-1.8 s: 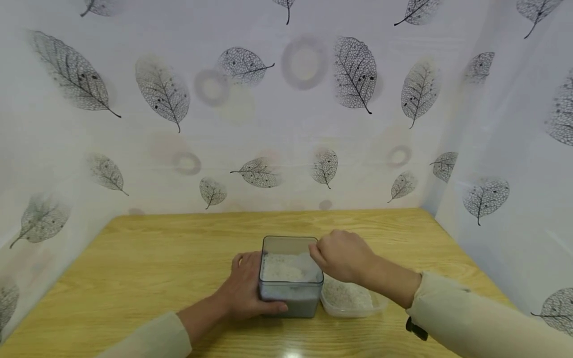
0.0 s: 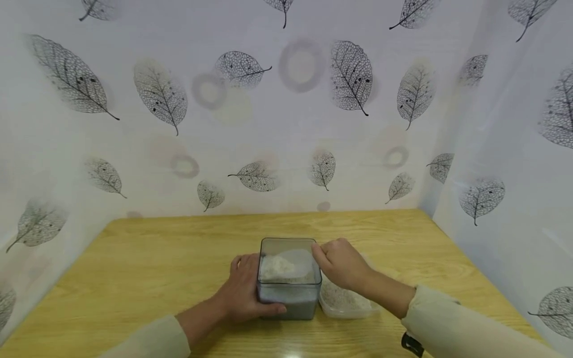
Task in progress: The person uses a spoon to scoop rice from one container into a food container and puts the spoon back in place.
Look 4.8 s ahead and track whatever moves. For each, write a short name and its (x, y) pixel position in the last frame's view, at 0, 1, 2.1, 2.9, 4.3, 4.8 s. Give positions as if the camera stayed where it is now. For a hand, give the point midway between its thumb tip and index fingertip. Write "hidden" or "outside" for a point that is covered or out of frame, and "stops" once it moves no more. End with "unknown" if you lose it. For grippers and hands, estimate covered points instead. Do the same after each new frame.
translucent plastic rice scoop: (297, 263) (300, 257) (353, 244) (400, 277) (392, 258) (356, 237)
right hand: (322, 257) (332, 251) (388, 246) (431, 272) (426, 254) (390, 249)

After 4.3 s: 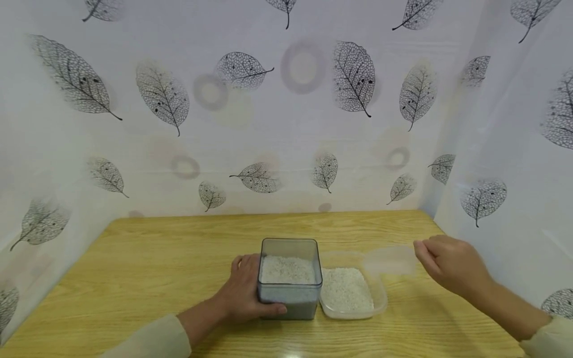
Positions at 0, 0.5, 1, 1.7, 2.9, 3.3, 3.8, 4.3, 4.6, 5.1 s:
translucent plastic rice scoop: (394, 260) (358, 238) (328, 250) (300, 263) (297, 250) (286, 257) (288, 259) (291, 260) stops
right hand: (428, 256) (392, 250) (361, 250) (326, 254) (308, 238) (295, 246) (298, 247) (298, 250) stops

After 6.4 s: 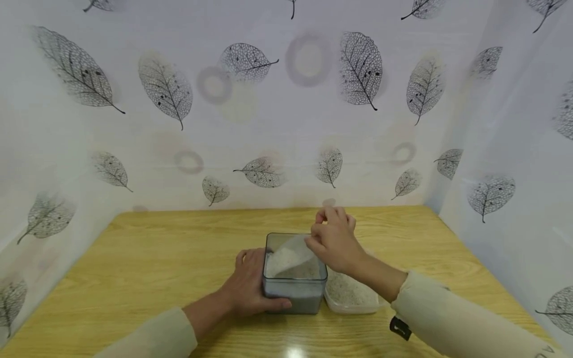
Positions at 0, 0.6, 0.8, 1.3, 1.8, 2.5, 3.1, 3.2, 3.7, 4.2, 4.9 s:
translucent plastic rice scoop: (296, 254) (299, 247) (301, 244) (324, 228) (354, 235) (360, 256) (361, 239) (360, 232) (333, 224) (306, 241) (302, 257)
right hand: (312, 243) (318, 237) (322, 234) (346, 223) (376, 231) (383, 246) (382, 226) (382, 222) (361, 213) (328, 225) (305, 237)

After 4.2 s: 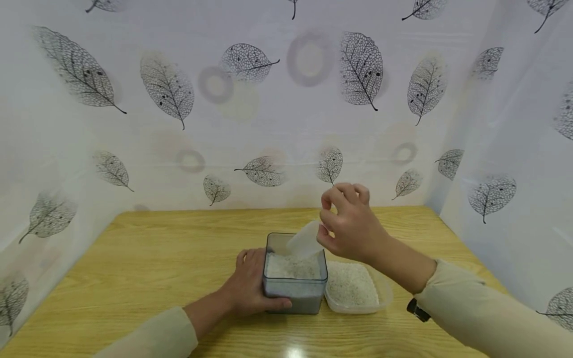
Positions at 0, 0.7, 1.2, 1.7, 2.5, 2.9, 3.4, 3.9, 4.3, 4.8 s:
translucent plastic rice scoop: (306, 241) (302, 257) (304, 258) (305, 258) (304, 257) (300, 256) (298, 254) (302, 247) (320, 232) (356, 235)
right hand: (328, 225) (306, 237) (313, 241) (315, 245) (315, 244) (319, 244) (319, 243) (324, 238) (342, 229) (381, 233)

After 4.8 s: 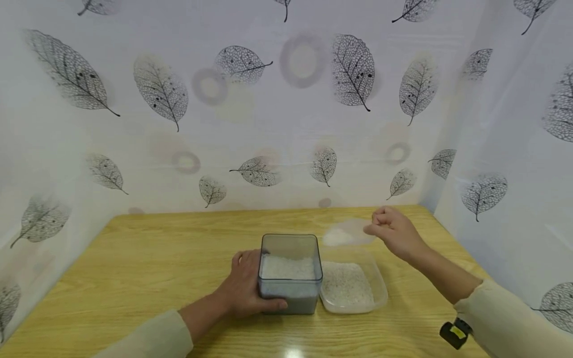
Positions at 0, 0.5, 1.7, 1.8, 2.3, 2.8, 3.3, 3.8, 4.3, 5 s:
translucent plastic rice scoop: (350, 234) (368, 246) (382, 249) (382, 248) (373, 239) (327, 230) (291, 259) (283, 264) stops
right hand: (374, 232) (387, 244) (407, 245) (407, 244) (395, 233) (352, 224) (311, 243) (299, 257) stops

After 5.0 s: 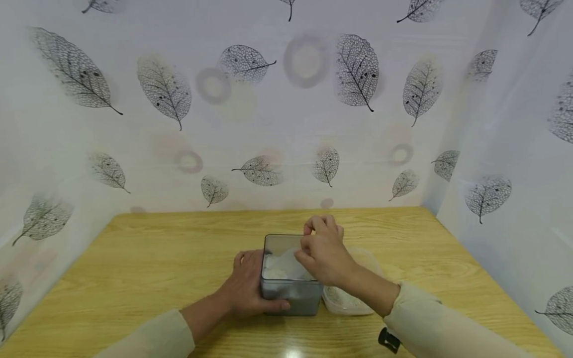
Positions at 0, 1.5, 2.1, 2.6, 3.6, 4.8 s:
translucent plastic rice scoop: (287, 265) (309, 241) (348, 243) (355, 272) (349, 227) (285, 258)
right hand: (302, 258) (334, 236) (375, 241) (378, 263) (369, 221) (293, 241)

